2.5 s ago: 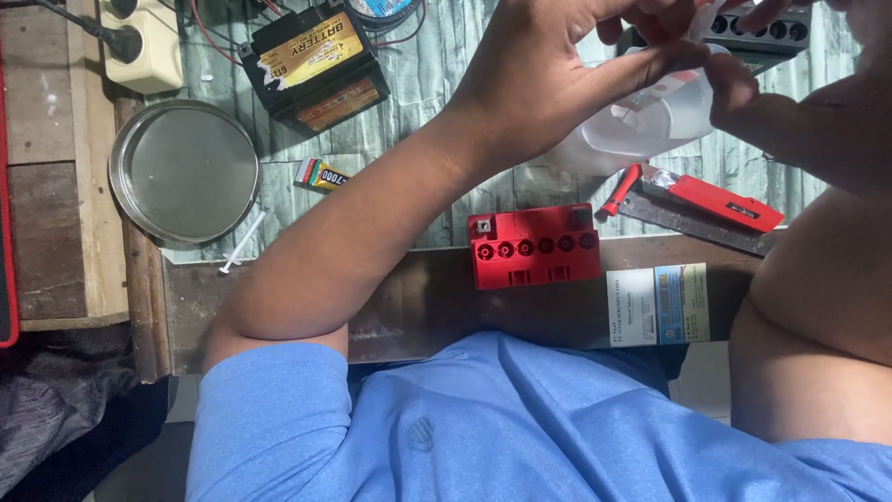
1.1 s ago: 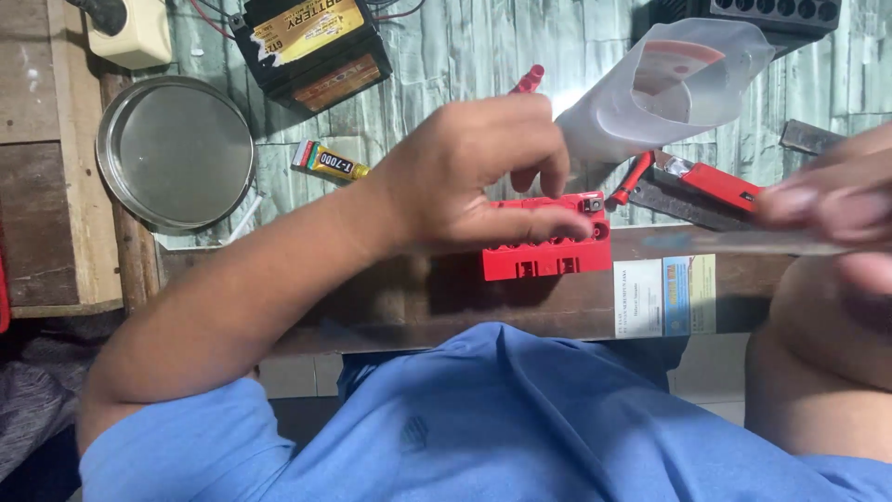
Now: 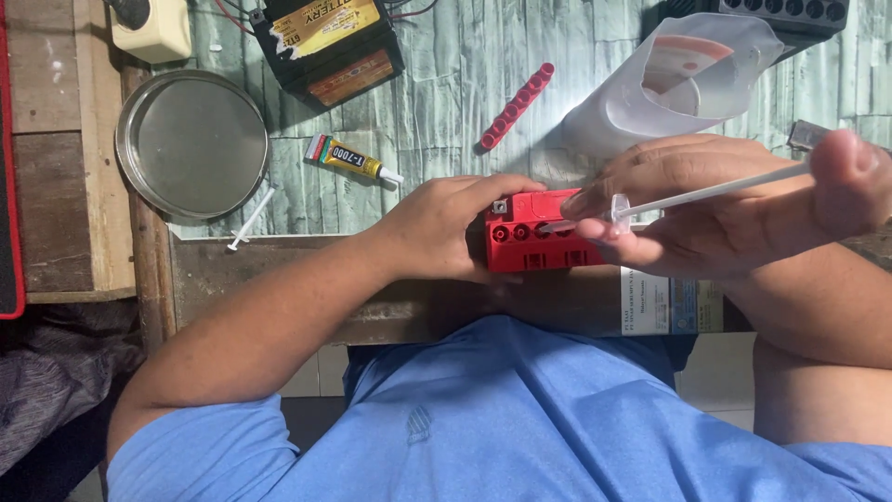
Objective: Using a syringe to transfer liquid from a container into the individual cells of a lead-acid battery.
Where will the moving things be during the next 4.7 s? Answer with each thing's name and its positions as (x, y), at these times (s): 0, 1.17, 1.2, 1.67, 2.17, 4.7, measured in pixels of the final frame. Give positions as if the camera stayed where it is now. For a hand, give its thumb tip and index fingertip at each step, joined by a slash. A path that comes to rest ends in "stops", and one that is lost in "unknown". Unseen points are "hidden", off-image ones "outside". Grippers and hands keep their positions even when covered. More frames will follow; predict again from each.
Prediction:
clear plastic syringe with white plunger: (620, 212) (583, 217) (582, 218) (575, 218) (556, 227) outside
left hand: (518, 287)/(540, 192) (520, 288)/(542, 194) (521, 289)/(542, 194) (520, 285)/(542, 193) (521, 284)/(541, 193) (761, 35)/outside
right hand: (803, 146)/(603, 226) (569, 234)/(645, 172) (572, 237)/(663, 171) (565, 230)/(612, 194) (555, 236)/(580, 209) (732, 10)/outside

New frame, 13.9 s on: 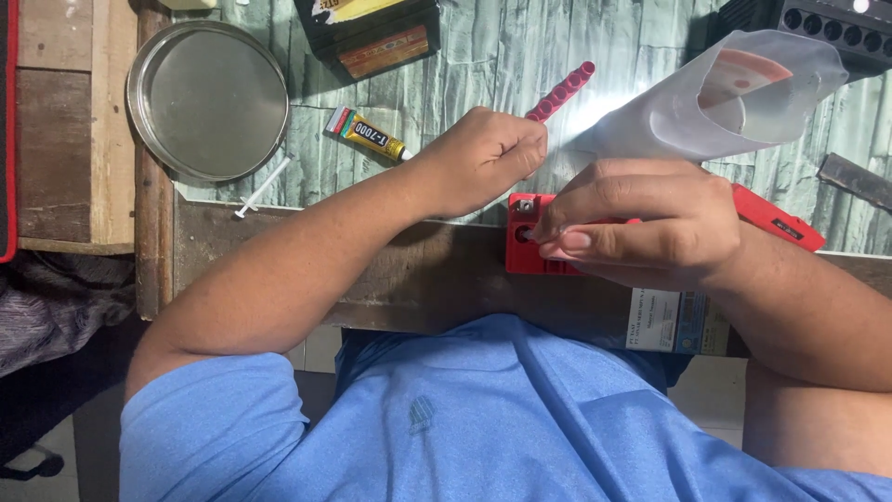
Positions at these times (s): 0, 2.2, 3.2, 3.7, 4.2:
clear plastic syringe with white plunger: (552, 243) (824, 5) (812, 11) (829, 22) (819, 50)
left hand: (546, 148)/(515, 176) (804, 50)/outside (783, 66)/outside (790, 76)/(798, 25) (790, 90)/(805, 40)
right hand: (546, 247)/(568, 235) outside outside/(839, 3) (813, 1)/outside outside

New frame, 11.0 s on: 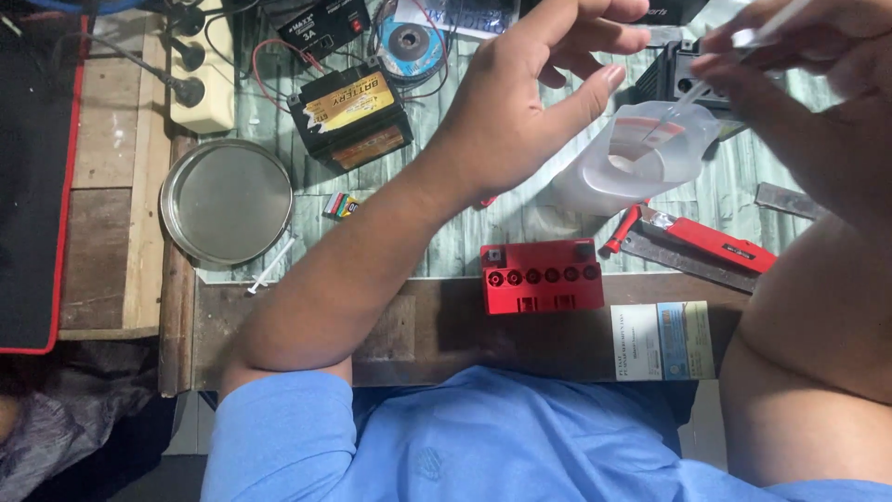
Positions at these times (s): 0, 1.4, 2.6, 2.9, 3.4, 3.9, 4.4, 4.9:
clear plastic syringe with white plunger: (732, 59) (534, 255) (489, 267) (484, 271) (487, 263) (739, 112) (661, 101) (653, 96)
left hand: (615, 79)/(636, 16) (576, 101)/(594, 83) (576, 108)/(593, 89) (576, 108)/(594, 88) (584, 114)/(599, 98) (620, 99)/(639, 70) (659, 136)/(660, 74) (653, 128)/(658, 63)
right hand: (705, 72)/(748, 51) (579, 212)/(522, 246) (508, 283)/(497, 261) (506, 291)/(488, 274) (503, 279)/(499, 263) (796, 97)/(792, 78) (645, 97)/(673, 82) (631, 105)/(657, 88)

